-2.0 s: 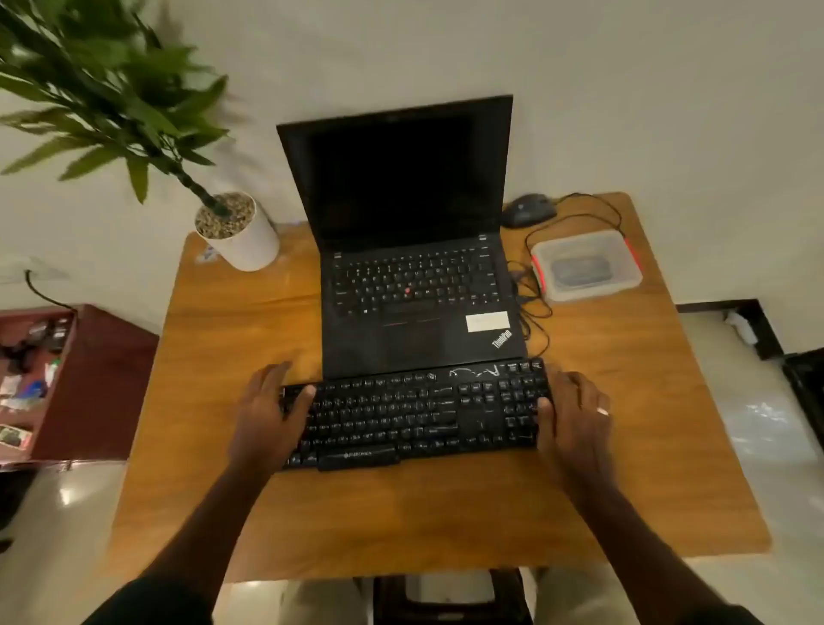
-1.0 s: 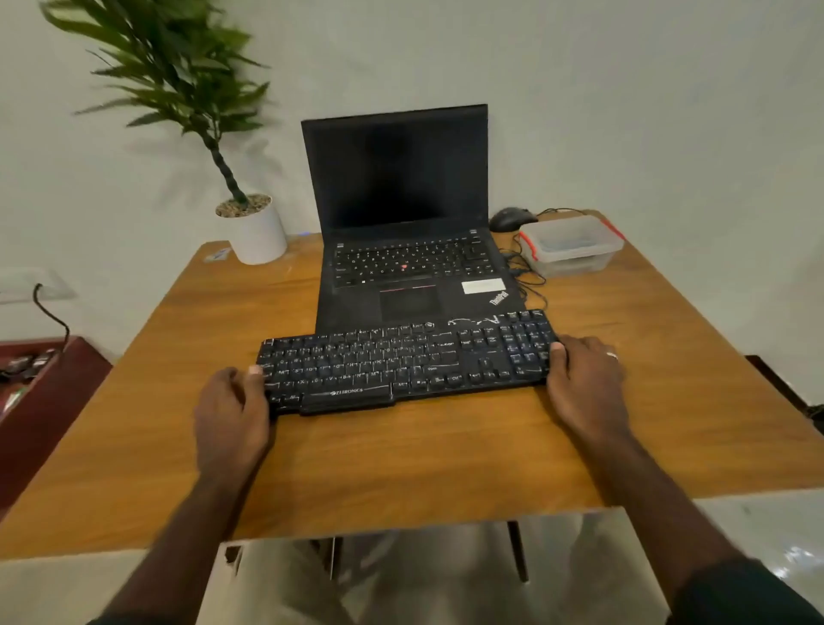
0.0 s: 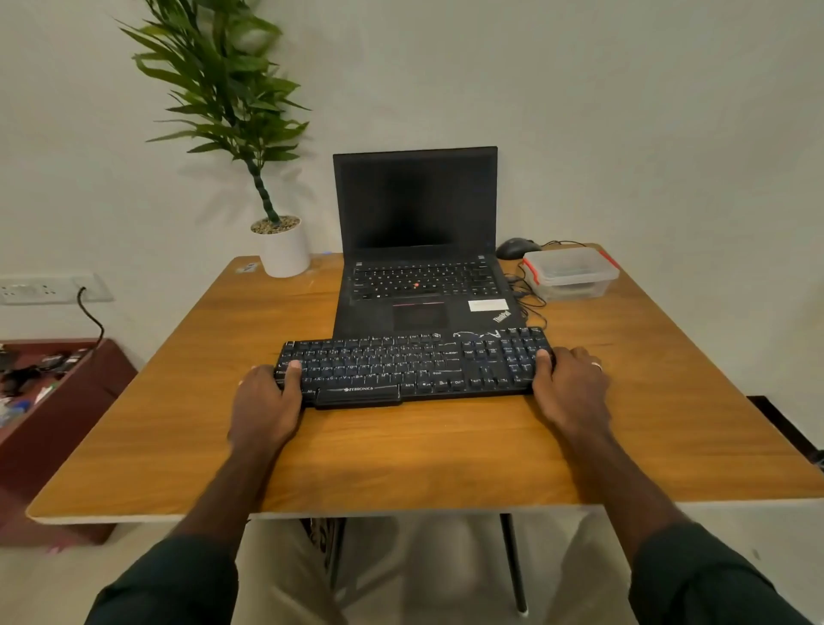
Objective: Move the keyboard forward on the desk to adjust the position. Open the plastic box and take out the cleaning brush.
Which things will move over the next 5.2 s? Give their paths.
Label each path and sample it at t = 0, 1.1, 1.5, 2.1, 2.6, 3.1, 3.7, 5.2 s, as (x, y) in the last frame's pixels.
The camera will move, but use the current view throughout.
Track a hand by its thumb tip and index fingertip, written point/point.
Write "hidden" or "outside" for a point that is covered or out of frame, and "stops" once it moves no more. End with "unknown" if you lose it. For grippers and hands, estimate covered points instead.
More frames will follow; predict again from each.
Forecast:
black external keyboard: (415, 367) (428, 388) (434, 438) (444, 426) stops
clear plastic box with red latches: (570, 277) (570, 277) (570, 277) (570, 277) (570, 277) (568, 276) (587, 330) (602, 354)
clear plastic lid: (570, 265) (570, 265) (570, 265) (570, 265) (570, 265) (569, 266) (589, 315) (600, 342)
black cleaning brush: hidden hidden hidden hidden hidden hidden (584, 322) (599, 350)
left hand: (292, 360)/(285, 383) (270, 371)/(279, 406) (269, 418)/(276, 445) (406, 366)/(393, 346) (530, 282)/(528, 278) (537, 272)/(541, 278) (546, 313)/(545, 309) (541, 332)/(545, 346)
right hand: (544, 348)/(551, 358) (592, 367)/(573, 385) (618, 414)/(607, 445) (576, 376)/(579, 366) (603, 288)/(615, 270) (603, 284)/(619, 266) (647, 332)/(639, 335) (674, 347)/(651, 365)

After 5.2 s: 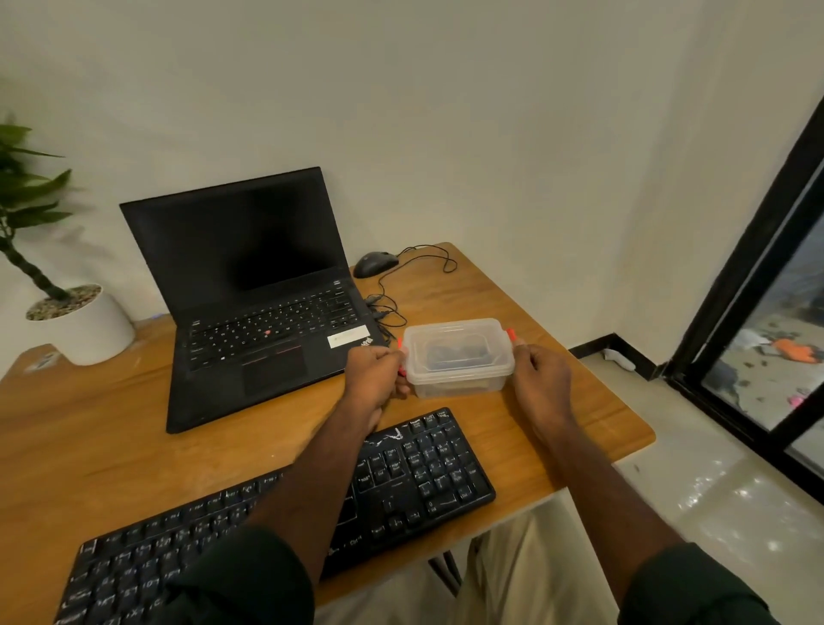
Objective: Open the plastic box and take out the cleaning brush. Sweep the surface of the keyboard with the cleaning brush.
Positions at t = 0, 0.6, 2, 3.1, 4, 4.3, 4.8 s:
black external keyboard: (290, 515) (290, 515) (290, 515) (290, 515) (266, 540) (269, 541) (276, 535)
clear plastic box with red latches: (458, 365) (457, 363) (451, 358) (441, 364) stops
clear plastic lid: (457, 349) (457, 348) (443, 311) (436, 312) stops
black cleaning brush: (458, 357) (458, 356) (451, 359) (411, 328) (202, 497) (186, 511) (202, 488)
left hand: (400, 355)/(407, 369) (415, 411)/(403, 346) (407, 404)/(406, 349) (344, 378)/(331, 330) (66, 533)/(104, 539) (54, 533)/(91, 554) (60, 545)/(94, 524)
right hand: (516, 341)/(503, 362) (507, 361)/(506, 328) (471, 295)/(459, 289) (409, 327)/(403, 293) (192, 485)/(170, 478) (168, 496)/(157, 499) (182, 500)/(176, 478)

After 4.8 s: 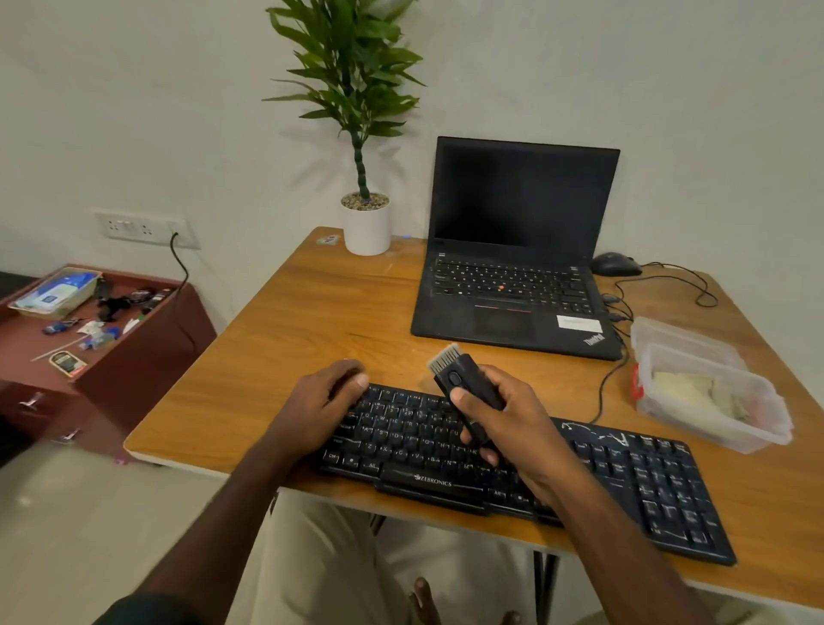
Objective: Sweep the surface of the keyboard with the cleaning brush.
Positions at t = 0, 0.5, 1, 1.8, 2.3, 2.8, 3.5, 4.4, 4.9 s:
black cleaning brush: (469, 390) (400, 351) (364, 345) (382, 344) (374, 358) (372, 348) (417, 355) (451, 360) (473, 370)
left hand: (364, 375)/(368, 372) (367, 441)/(349, 373) (366, 438)/(346, 373) (368, 435)/(347, 374) (368, 434)/(348, 374) (366, 433)/(349, 373) (365, 432)/(352, 371) (381, 443)/(361, 374) (431, 496)/(405, 408)
right hand: (456, 392)/(451, 372) (387, 356)/(404, 349) (349, 345)/(371, 340) (370, 345)/(383, 338) (362, 362)/(376, 351) (361, 352)/(375, 344) (404, 356)/(417, 348) (440, 356)/(451, 349) (462, 370)/(472, 358)

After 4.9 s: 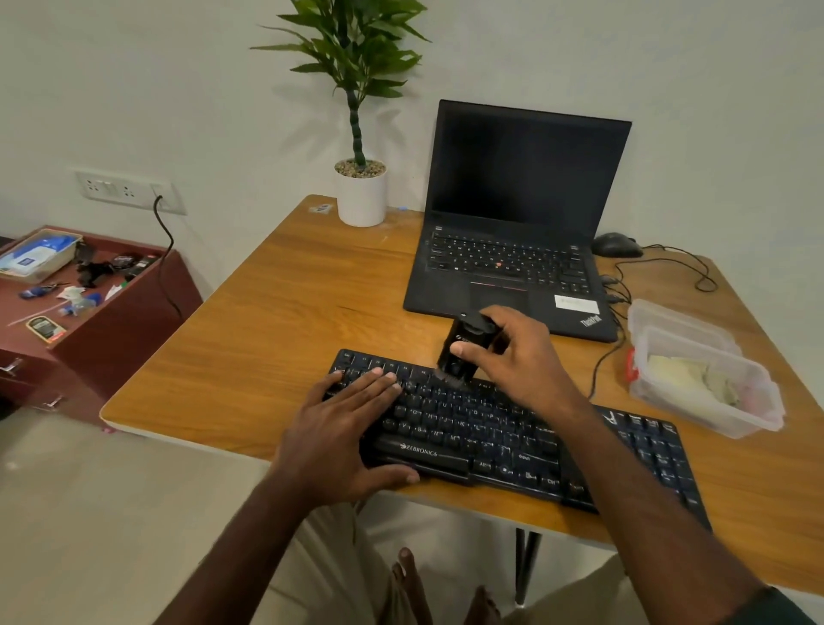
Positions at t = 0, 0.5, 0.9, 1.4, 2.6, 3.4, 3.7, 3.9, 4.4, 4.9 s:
black external keyboard: (500, 432) (498, 426) (497, 426) (495, 428) (489, 420) stops
black cleaning brush: (467, 347) (450, 332) (426, 333) (441, 343) (549, 351) (561, 357) (570, 359) (584, 347) (591, 360) (610, 356)
left hand: (418, 473)/(396, 384) (419, 463)/(396, 380) (417, 464)/(395, 380) (417, 464)/(395, 380) (477, 460)/(444, 381) stops
right hand: (455, 347)/(467, 334) (440, 331)/(453, 321) (413, 334)/(426, 322) (431, 340)/(442, 329) (539, 351)/(543, 330) (555, 359)/(561, 340) (563, 356)/(570, 338) (572, 348)/(581, 326) (580, 360)/(587, 334) (602, 360)/(612, 334)

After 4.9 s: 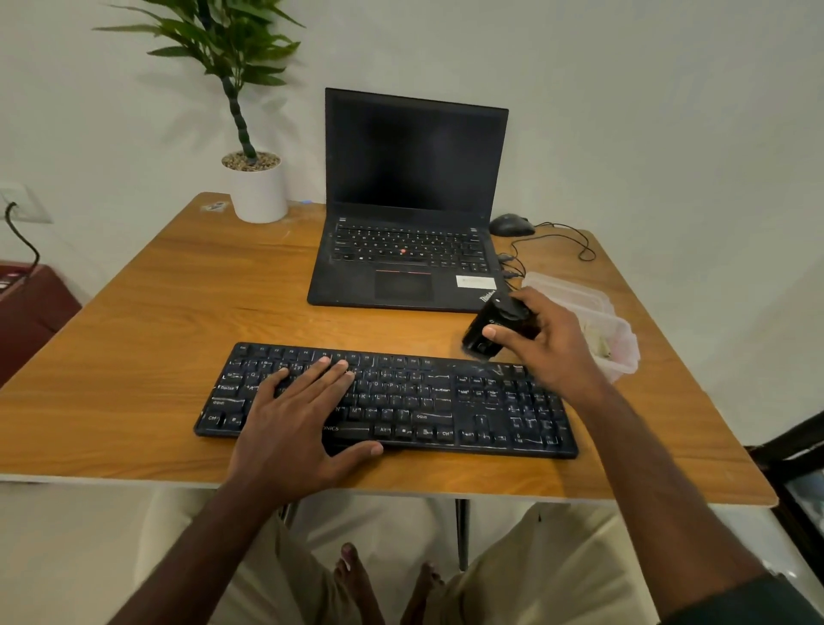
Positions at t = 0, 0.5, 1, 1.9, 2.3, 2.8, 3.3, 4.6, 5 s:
black external keyboard: (388, 398) (387, 398) (354, 390) (350, 388) (350, 389) (351, 388) (342, 389) (330, 378) (329, 379)
black cleaning brush: (494, 325) (505, 328) (486, 326) (412, 325) (481, 326) (443, 329) (478, 324) (501, 300) (444, 312)
left hand: (382, 438)/(349, 372) (381, 439)/(348, 373) (348, 427)/(317, 366) (344, 428)/(316, 367) (344, 429)/(314, 366) (343, 428)/(313, 365) (338, 427)/(309, 366) (328, 416)/(300, 361) (328, 417)/(300, 361)
right hand: (488, 329)/(495, 304) (496, 328)/(504, 309) (479, 325)/(486, 306) (402, 327)/(411, 308) (475, 329)/(477, 302) (435, 331)/(438, 306) (471, 325)/(478, 302) (492, 300)/(497, 275) (439, 313)/(445, 295)

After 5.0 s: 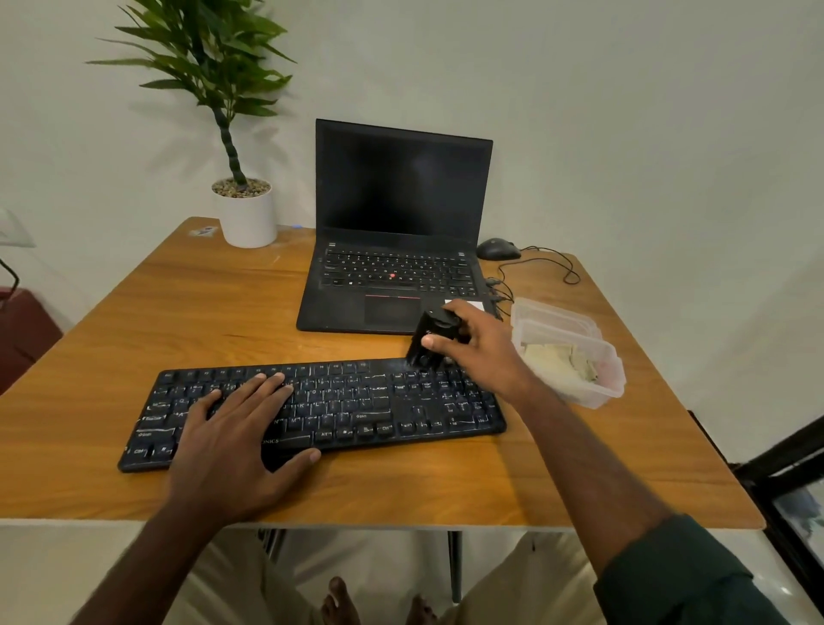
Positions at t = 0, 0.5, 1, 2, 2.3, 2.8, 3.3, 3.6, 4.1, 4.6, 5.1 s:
black external keyboard: (318, 408) (318, 408) (318, 409) (324, 407) (315, 410) (337, 408) (331, 411) stops
black cleaning brush: (434, 339) (438, 336) (400, 335) (390, 330) (367, 327) (163, 359) (156, 358) (203, 350) (232, 350) (217, 349) (314, 344)
left hand: (317, 448)/(288, 390) (319, 447)/(288, 391) (320, 447)/(287, 392) (319, 447)/(288, 391) (293, 438)/(250, 373) (202, 437)/(140, 387) (188, 426)/(142, 393) (187, 427)/(145, 390) (187, 427)/(152, 389) (192, 428)/(156, 390) (194, 428)/(154, 388)
right hand: (429, 340)/(435, 321) (428, 339)/(436, 320) (390, 334)/(399, 315) (380, 319)/(395, 311) (351, 316)/(368, 302) (143, 357)/(160, 337) (137, 362)/(152, 341) (184, 352)/(194, 334) (218, 355)/(223, 334) (204, 352)/(215, 334) (303, 346)/(306, 326)

